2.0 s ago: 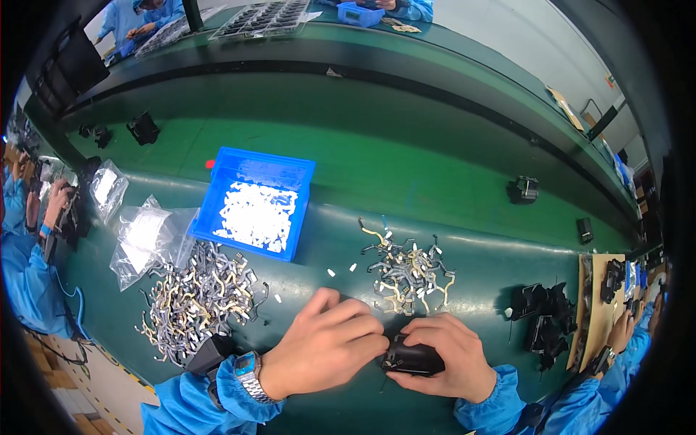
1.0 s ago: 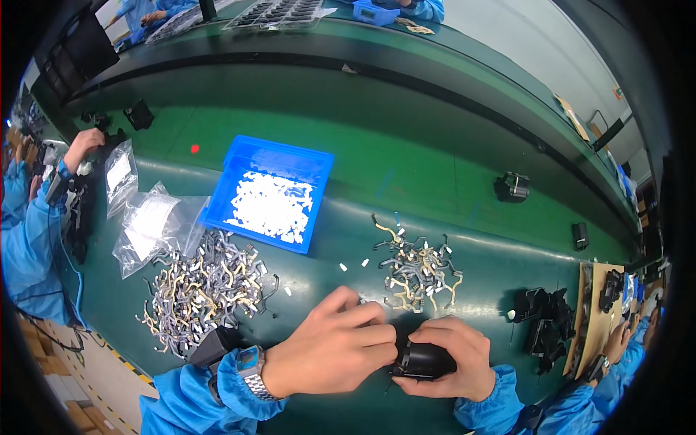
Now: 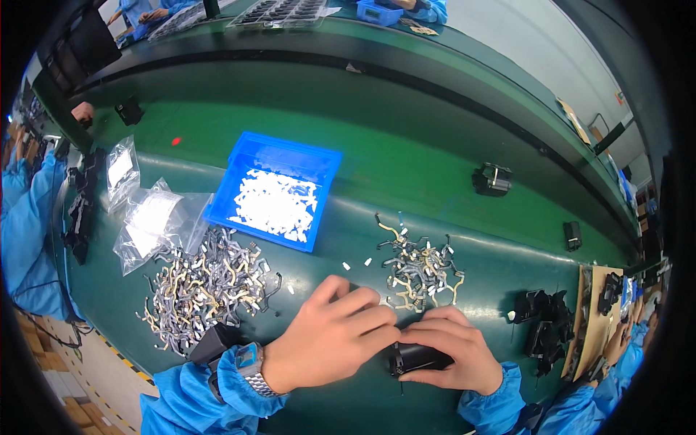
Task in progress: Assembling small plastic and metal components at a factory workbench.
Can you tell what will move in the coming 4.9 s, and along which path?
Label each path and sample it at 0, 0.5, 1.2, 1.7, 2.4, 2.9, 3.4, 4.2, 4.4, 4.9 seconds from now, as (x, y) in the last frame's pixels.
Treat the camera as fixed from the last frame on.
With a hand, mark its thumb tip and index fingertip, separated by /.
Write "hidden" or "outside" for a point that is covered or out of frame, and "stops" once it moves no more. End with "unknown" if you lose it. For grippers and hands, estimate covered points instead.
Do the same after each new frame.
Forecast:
black plastic housing: (420, 358) (424, 337) (415, 327) (415, 366) (492, 171) stops
black plastic housing: (572, 235) (572, 235) (572, 235) (572, 235) (572, 235) (473, 304) (402, 358) (422, 363) stops
left hand: (379, 349)/(390, 341) (390, 368)/(396, 356) (395, 365)/(399, 351) (402, 371)/(412, 356) (405, 353)/(426, 320) (376, 323)/(375, 301) (378, 329)/(378, 311) (403, 375)/(417, 344) (400, 372)/(415, 350) (404, 360)/(414, 339)
right hand: (403, 377)/(403, 337) (410, 377)/(413, 355) (407, 374)/(412, 365) (422, 358)/(407, 325) (530, 211)/(554, 181) (471, 313)/(475, 298) (373, 386)/(369, 374) (460, 314)/(458, 306) (441, 291)/(445, 276) (451, 280)/(455, 276)

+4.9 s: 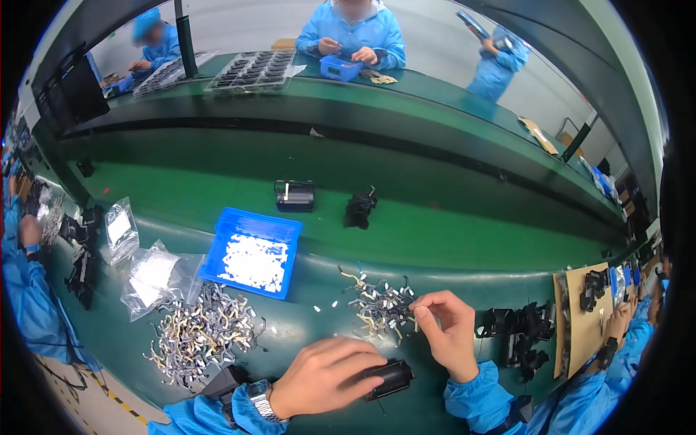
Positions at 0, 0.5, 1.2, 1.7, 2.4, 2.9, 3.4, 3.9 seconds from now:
small bent metal strip: hidden (396, 322) (412, 321) (392, 347) (386, 355) (382, 360) (372, 359) hidden
left hand: (377, 381)/(382, 363) (366, 356)/(371, 330) (365, 354)/(377, 329) (373, 361)/(382, 345) (352, 350)/(360, 343) (363, 364)/(372, 357) (364, 361)/(361, 356) (348, 357)/(368, 345)
right hand: (413, 311)/(416, 307) (411, 319)/(411, 317) (421, 316)/(421, 312) (404, 335)/(404, 327) (398, 347)/(411, 321) (383, 363)/(387, 358) (376, 362)/(379, 357) (387, 363)/(388, 361)

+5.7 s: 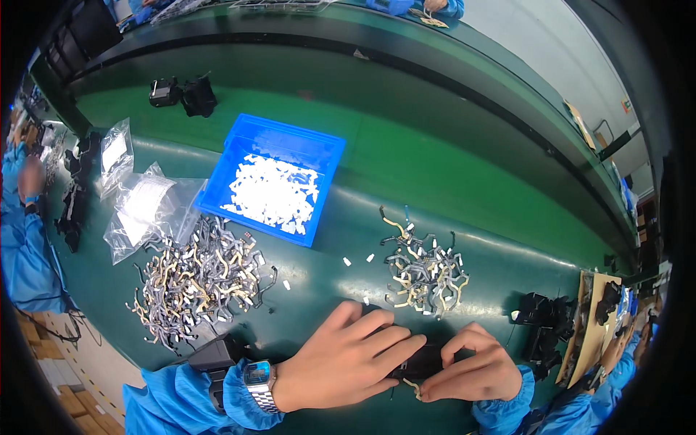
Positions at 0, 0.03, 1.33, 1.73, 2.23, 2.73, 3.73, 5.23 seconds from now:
black plastic housing: (415, 360) (416, 360) (416, 358) (421, 359) (421, 365) (423, 362) (429, 360) (417, 340)
small bent metal strip: (412, 386) (412, 386) (403, 377) (401, 374) hidden hidden hidden hidden
left hand: (392, 384)/(423, 339) (392, 384)/(423, 339) (394, 383)/(421, 338) (384, 376)/(387, 366) (375, 366)/(381, 362) (373, 359)/(389, 354) (385, 362)/(404, 351) (395, 368)/(407, 358)
right hand: (436, 401)/(425, 396) (435, 401)/(424, 396) (412, 388)/(411, 379) (410, 384)/(411, 373) (398, 391)/(406, 349) (392, 381)/(408, 338) (400, 380)/(404, 342) (416, 378)/(418, 362)

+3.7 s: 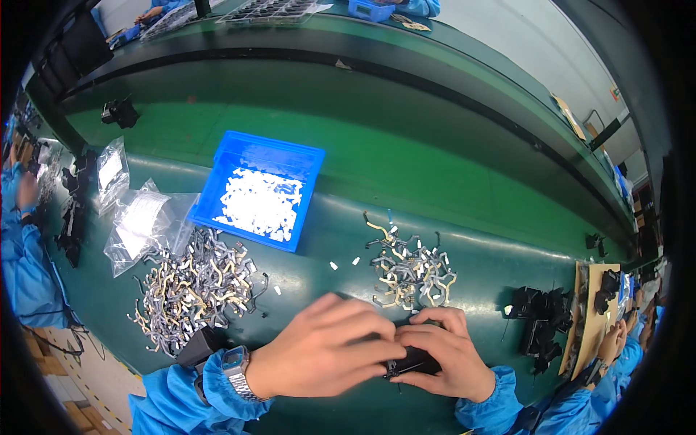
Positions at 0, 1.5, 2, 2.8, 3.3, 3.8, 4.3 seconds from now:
black plastic housing: (414, 358) (394, 339) (482, 173) (452, 151) stops
black plastic housing: (527, 303) (527, 303) (527, 303) (520, 305) (399, 371) stops
small bent metal strip: hidden hidden hidden hidden hidden (426, 305) (409, 321)
left hand: (376, 362)/(393, 350) (386, 367)/(396, 357) (389, 374)/(402, 358) (384, 367)/(391, 357) (346, 305)/(361, 291) (389, 318)/(397, 313) (395, 331)/(405, 322)
right hand: (394, 380)/(394, 341) (408, 376)/(407, 360) (437, 203)/(466, 176) (524, 300)/(518, 283) (397, 361)/(386, 350) (439, 311)/(436, 313) (414, 323)/(414, 323)

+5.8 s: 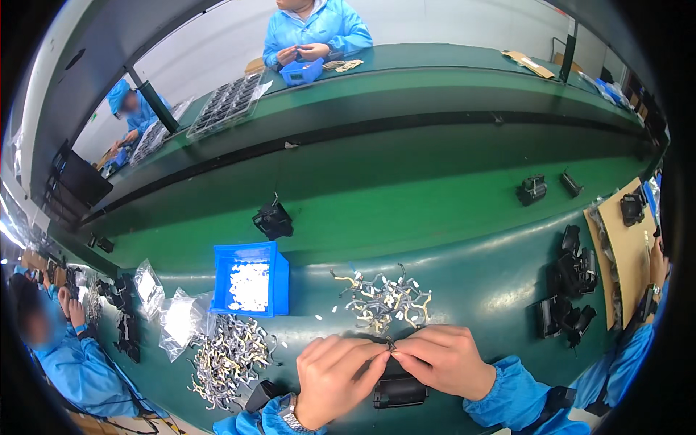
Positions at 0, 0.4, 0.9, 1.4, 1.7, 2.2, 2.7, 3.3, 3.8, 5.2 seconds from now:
small bent metal strip: (391, 347) (395, 346) (395, 357) (396, 369) (415, 370) (403, 408) (401, 404) (406, 397) (395, 401) hidden
left hand: (384, 355)/(381, 349) (311, 332)/(313, 330) (370, 360)/(381, 344) (386, 373)/(383, 359) (384, 410)/(393, 375) (386, 405)/(401, 368) (388, 407)/(402, 367) (391, 405)/(401, 367) (390, 406)/(401, 367) (377, 389)/(378, 384)
right hand: (396, 355)/(397, 350) (404, 351)/(407, 345) (406, 355)/(409, 351) (402, 375)/(398, 364) (431, 383)/(427, 378) (424, 412)/(418, 412) (425, 406)/(419, 403) (426, 402)/(420, 397) (413, 413)/(397, 409) (393, 405)/(384, 370)

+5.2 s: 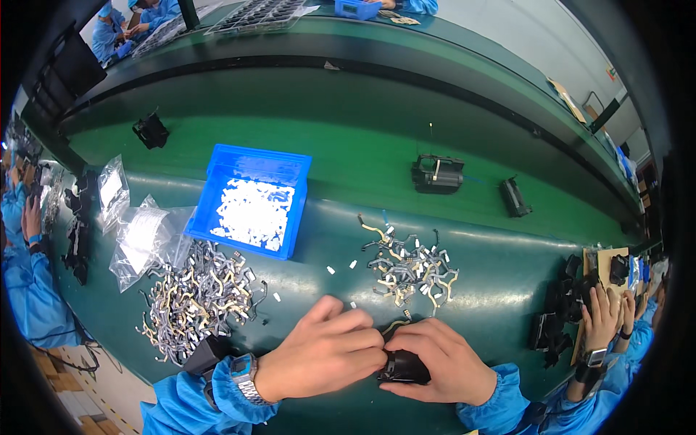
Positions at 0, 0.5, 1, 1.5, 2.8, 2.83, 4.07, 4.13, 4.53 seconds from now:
black plastic housing: (405, 368) (407, 368) (405, 369) (411, 361) (399, 333) (399, 334) (474, 160) stops
black plastic housing: (514, 197) (514, 197) (514, 197) (514, 197) (514, 197) (514, 197) (362, 154) (359, 149) (389, 365)
left hand: (372, 368)/(376, 363) (364, 364)/(377, 359) (365, 365)/(375, 357) (380, 365)/(394, 354) (384, 370)/(392, 356) (384, 369)/(391, 355) (398, 366)/(421, 339) (390, 363)/(407, 337) (357, 322)/(365, 311)
right hand: (382, 388)/(388, 348) (388, 380)/(394, 345) (384, 384)/(392, 351) (399, 383)/(397, 342) (403, 378)/(401, 373) (403, 378)/(400, 373) (397, 188)/(397, 176) (398, 184)/(400, 173) (379, 363)/(390, 355)

